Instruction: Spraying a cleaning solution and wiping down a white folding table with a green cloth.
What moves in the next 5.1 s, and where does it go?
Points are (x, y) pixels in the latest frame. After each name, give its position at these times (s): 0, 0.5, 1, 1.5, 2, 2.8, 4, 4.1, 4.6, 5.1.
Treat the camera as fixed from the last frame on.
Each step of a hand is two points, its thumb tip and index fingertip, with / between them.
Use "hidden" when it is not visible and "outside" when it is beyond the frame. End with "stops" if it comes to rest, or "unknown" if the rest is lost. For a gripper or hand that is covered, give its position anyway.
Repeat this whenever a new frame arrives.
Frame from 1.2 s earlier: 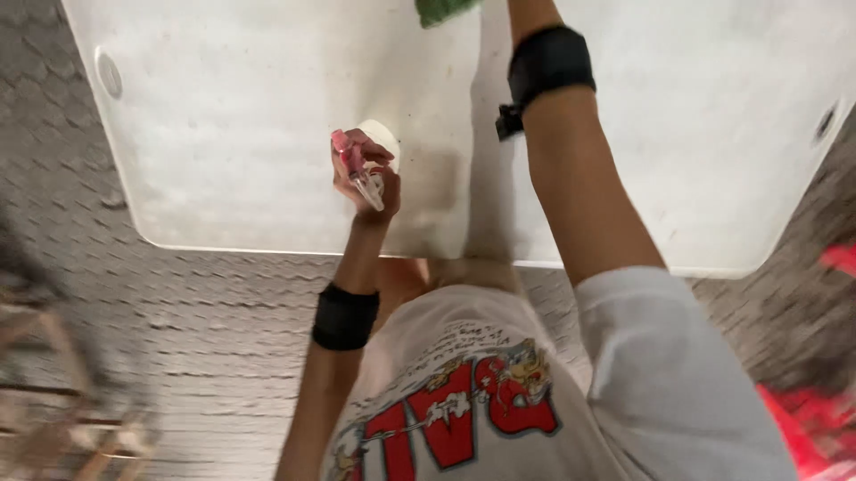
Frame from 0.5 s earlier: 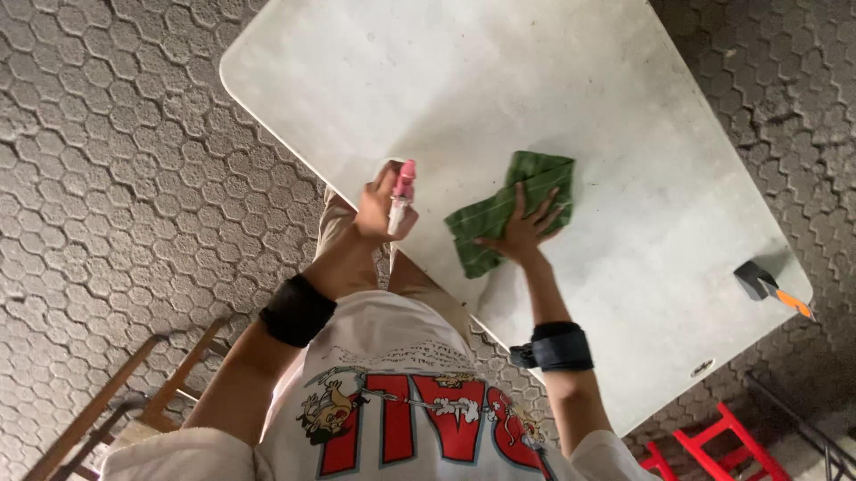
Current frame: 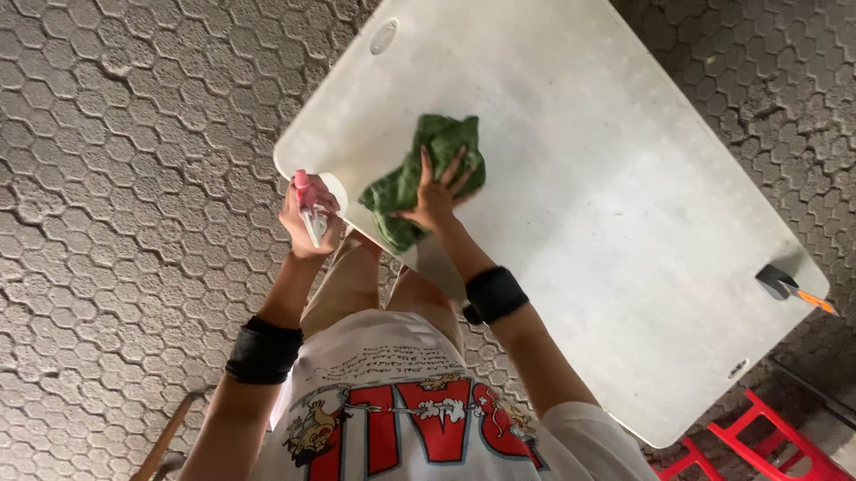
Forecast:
spray bottle with pink nozzle: (316, 202) (299, 158) (340, 162) (434, 224) (445, 228) (427, 233) (424, 239) (423, 234) (413, 240) (390, 242)
green cloth: (425, 178) (359, 103) (432, 193) (470, 264) (543, 209) (531, 224) (503, 219) (516, 200) (483, 222) (413, 279)
left hand: (333, 209)/(328, 192) (314, 171)/(302, 145) (349, 161)/(350, 140) (435, 230)/(444, 222) (452, 238)/(463, 217) (437, 247)/(445, 224) (429, 249)/(432, 230) (430, 242)/(431, 224) (421, 248)/(426, 226) (394, 248)/(410, 236)
right hand: (389, 216)/(427, 147) (323, 153)/(346, 76) (396, 220)/(436, 175) (429, 268)/(486, 253) (500, 208)/(568, 189) (496, 224)/(543, 219) (490, 221)/(510, 212) (504, 201)/(523, 195) (471, 229)/(492, 218) (394, 287)/(416, 280)

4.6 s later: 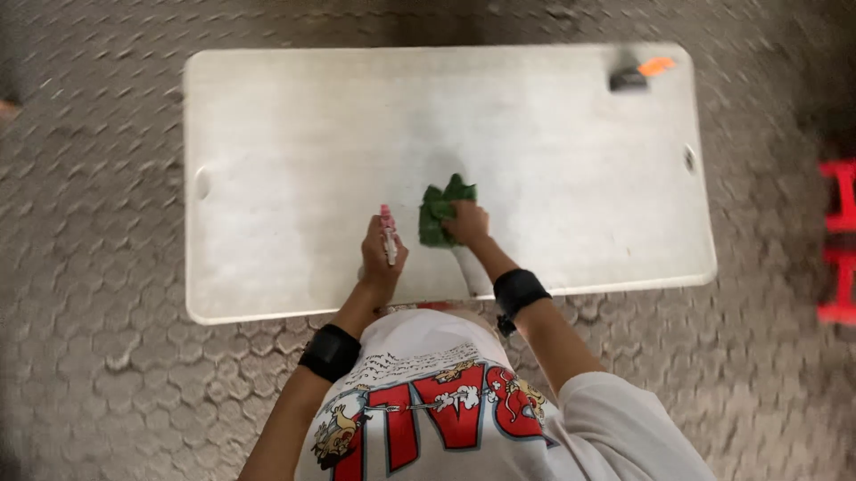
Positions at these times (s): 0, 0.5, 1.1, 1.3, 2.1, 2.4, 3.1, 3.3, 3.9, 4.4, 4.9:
spray bottle with pink nozzle: (388, 235) (372, 247) (314, 266) (297, 278) (286, 219) (310, 202) (337, 234) (333, 239) (320, 210) (319, 195) (293, 235)
green cloth: (447, 211) (433, 292) (413, 197) (401, 166) (413, 291) (420, 292) (442, 115) (444, 114) (454, 259) (451, 258) (425, 156)
left hand: (398, 237)/(388, 218) (379, 250)/(382, 231) (334, 268)/(319, 249) (311, 277)/(296, 264) (274, 202)/(283, 208) (322, 200)/(320, 194) (335, 222)/(336, 219) (314, 222)/(324, 219) (320, 198)/(328, 191) (330, 191)/(323, 180) (295, 226)/(291, 217)
right hand: (442, 221)/(451, 204) (424, 308)/(436, 291) (408, 205)/(416, 191) (394, 173)/(404, 162) (409, 313)/(417, 291) (421, 312)/(426, 290) (434, 126)/(444, 111) (441, 126)/(452, 103) (450, 276)/(464, 252) (446, 276)/(457, 252) (417, 168)/(427, 148)

